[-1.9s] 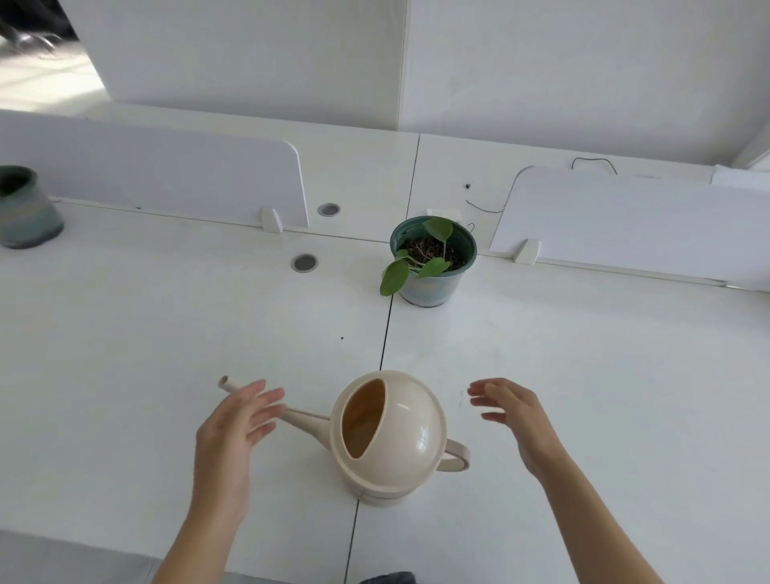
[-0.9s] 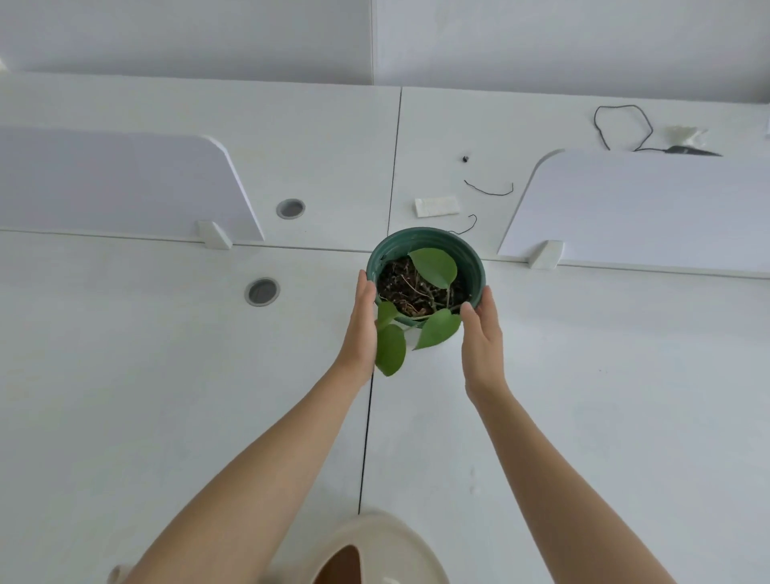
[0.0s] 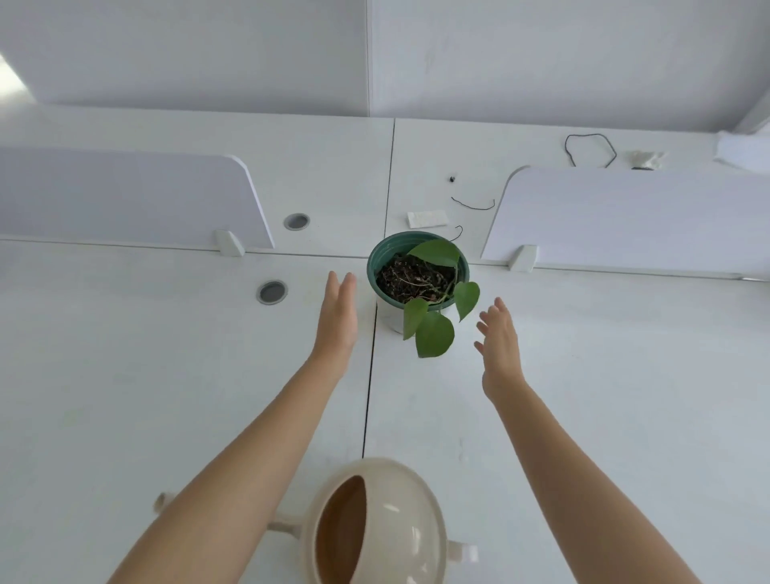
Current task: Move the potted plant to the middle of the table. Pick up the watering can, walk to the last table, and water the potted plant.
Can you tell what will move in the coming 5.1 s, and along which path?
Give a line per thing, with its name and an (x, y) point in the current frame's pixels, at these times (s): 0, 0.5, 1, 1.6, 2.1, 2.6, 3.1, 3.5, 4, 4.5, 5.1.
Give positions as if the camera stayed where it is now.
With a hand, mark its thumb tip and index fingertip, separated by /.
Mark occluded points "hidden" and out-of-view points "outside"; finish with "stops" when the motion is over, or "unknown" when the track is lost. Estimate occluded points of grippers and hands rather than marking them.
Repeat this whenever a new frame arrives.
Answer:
cream watering can: (373, 530) (373, 530) (373, 530) (382, 521) (408, 573) outside outside hidden outside outside outside
left hand: (349, 275)/(335, 268) (197, 485)/(222, 471) (200, 527)/(201, 489) (234, 510)/(225, 477) (194, 568)/(211, 525) outside unknown
right hand: (490, 309)/(493, 295) (508, 478)/(483, 490) (451, 554)/(439, 535) (454, 543)/(438, 552) outside outside outside unknown

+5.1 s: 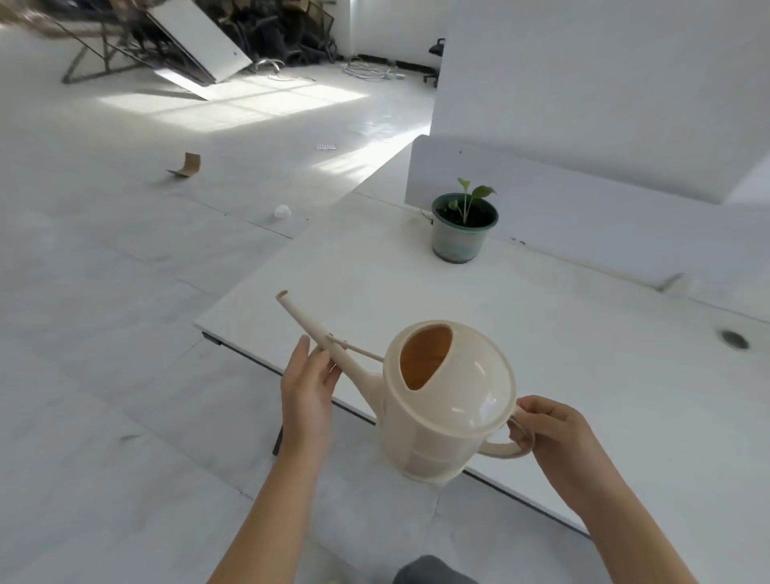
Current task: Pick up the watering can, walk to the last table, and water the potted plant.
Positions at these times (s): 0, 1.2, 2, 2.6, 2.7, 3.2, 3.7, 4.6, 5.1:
cream watering can: (444, 399) (481, 304) (490, 302) (529, 296) (531, 294) (510, 299) (509, 303) (444, 330) (399, 336)
left hand: (336, 345)/(343, 335) (444, 225)/(446, 215) (465, 226)/(467, 233) (500, 216)/(505, 226) (503, 214)/(510, 223) (476, 220)/(479, 227) (477, 216)/(480, 225) (393, 246)/(400, 254) (341, 266)/(351, 265)
right hand: (509, 424)/(508, 429) (515, 246)/(504, 273) (499, 220)/(497, 246) (541, 212)/(536, 240) (545, 210)/(540, 238) (528, 217)/(524, 243) (529, 254)/(521, 251) (477, 298)/(472, 304) (442, 313)/(434, 311)

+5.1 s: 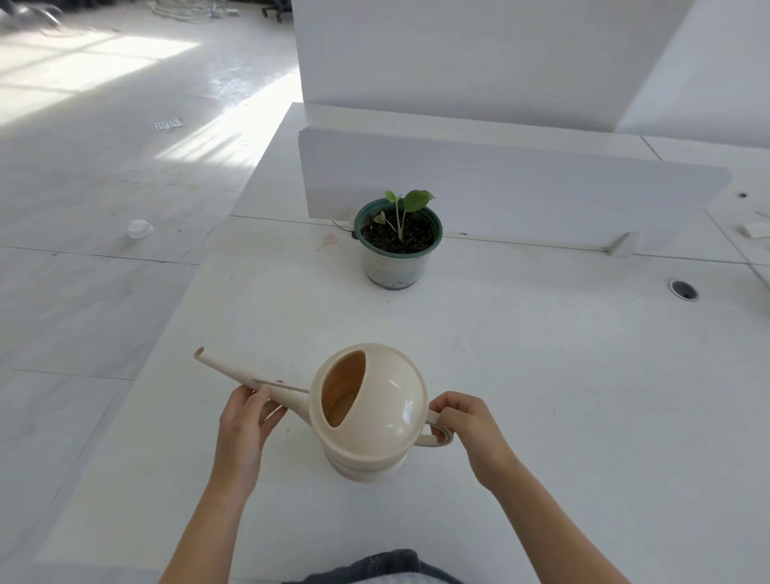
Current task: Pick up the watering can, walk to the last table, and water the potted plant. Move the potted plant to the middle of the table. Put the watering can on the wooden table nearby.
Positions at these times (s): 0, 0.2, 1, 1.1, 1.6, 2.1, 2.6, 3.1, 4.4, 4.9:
left hand: (265, 385)/(281, 381) (264, 392)/(278, 387) (267, 331)/(287, 337) (301, 286)/(314, 290) (356, 215)/(343, 212) (370, 223)/(352, 220) (346, 223)/(335, 224) (373, 240)/(369, 224) (174, 421)/(185, 404) (244, 385)/(251, 366)
right hand: (441, 427)/(430, 426) (439, 427)/(429, 427) (444, 325)/(434, 313) (438, 300)/(430, 285) (426, 249)/(436, 229) (412, 245)/(428, 223) (437, 240)/(446, 239) (432, 218)/(443, 230) (411, 416)/(401, 410) (399, 415)/(417, 431)

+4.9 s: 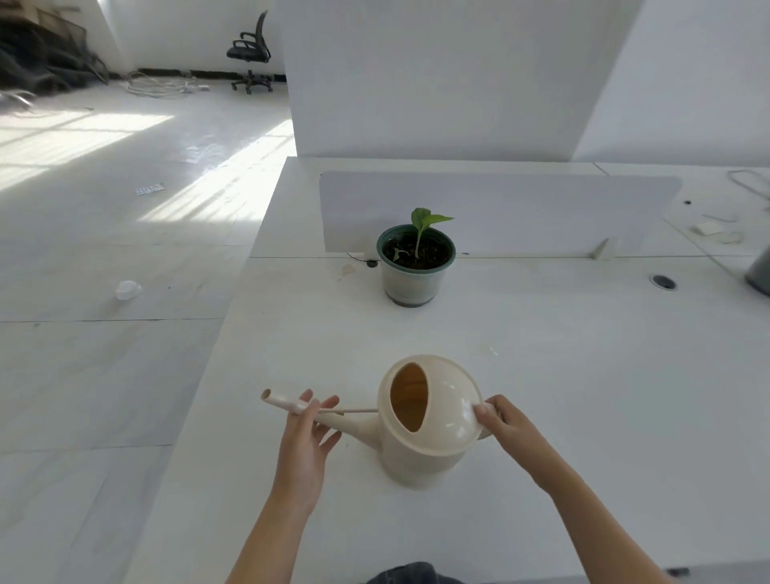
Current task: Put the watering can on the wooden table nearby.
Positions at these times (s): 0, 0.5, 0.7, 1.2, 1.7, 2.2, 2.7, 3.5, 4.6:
cream watering can: (427, 419) (457, 396) (519, 402) outside hidden hidden hidden hidden hidden
left hand: (315, 396)/(313, 381) (331, 340)/(341, 327) (383, 316)/(394, 302) (663, 514)/(658, 464) unknown
right hand: (467, 400)/(478, 421) (520, 391)/(515, 407) (611, 419)/(590, 429) unknown

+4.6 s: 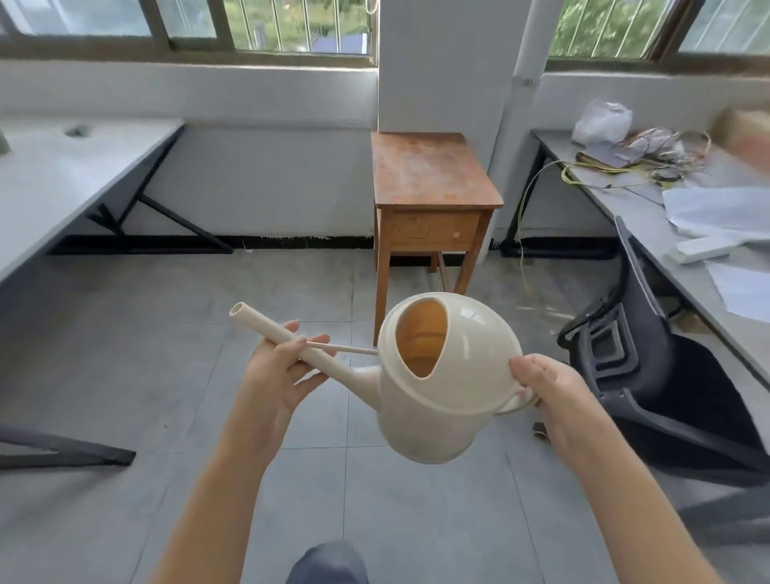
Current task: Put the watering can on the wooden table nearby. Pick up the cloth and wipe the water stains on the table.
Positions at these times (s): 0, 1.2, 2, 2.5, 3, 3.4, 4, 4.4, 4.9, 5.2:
cream watering can: (446, 376) (471, 142) (436, 120) (427, 123) (424, 123) (424, 123) (424, 123) hidden hidden hidden
left hand: (302, 341)/(304, 322) (420, 118)/(415, 120) (399, 105)/(396, 103) (395, 106)/(391, 109) (390, 111)/(383, 116) (380, 131)/(381, 132) (400, 252)/(398, 259) (354, 362)/(362, 352) (268, 325)/(279, 319) (193, 260)/(201, 253)
right hand: (511, 371)/(502, 375) (500, 106)/(489, 134) (450, 103)/(453, 108) (440, 109)/(442, 111) (446, 104)/(450, 109) (452, 122)/(453, 122) (431, 207)/(416, 190) (385, 286)/(372, 288) (301, 269)/(289, 265) (247, 224)/(240, 220)

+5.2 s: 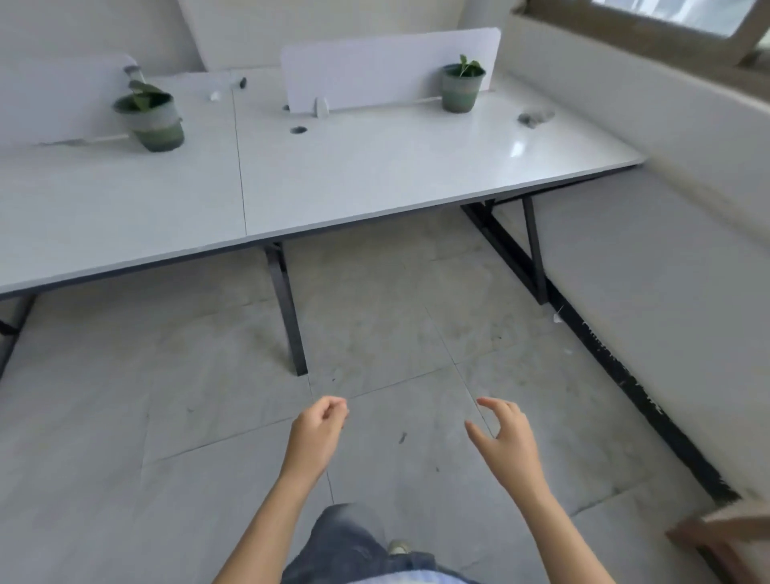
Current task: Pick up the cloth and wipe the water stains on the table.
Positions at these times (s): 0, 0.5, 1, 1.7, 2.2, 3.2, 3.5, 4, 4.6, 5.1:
gray cloth: (534, 118) (534, 118) (534, 118) (534, 118) (534, 118) (497, 99) (498, 106) (467, 129) (456, 132) (504, 105)
left hand: (343, 407)/(351, 416) (367, 239)/(375, 242) (443, 191)/(445, 195) (507, 151)/(512, 151) (479, 145)/(472, 147) (478, 152)/(463, 149) stops
right hand: (468, 423)/(475, 400) (469, 274)/(477, 266) (503, 235)/(511, 234) (573, 161)/(574, 158) (552, 140)/(551, 138) (487, 89)/(487, 89) (481, 109)/(476, 103) (459, 136)/(446, 128) (451, 136)/(437, 138) (498, 98)/(494, 98)

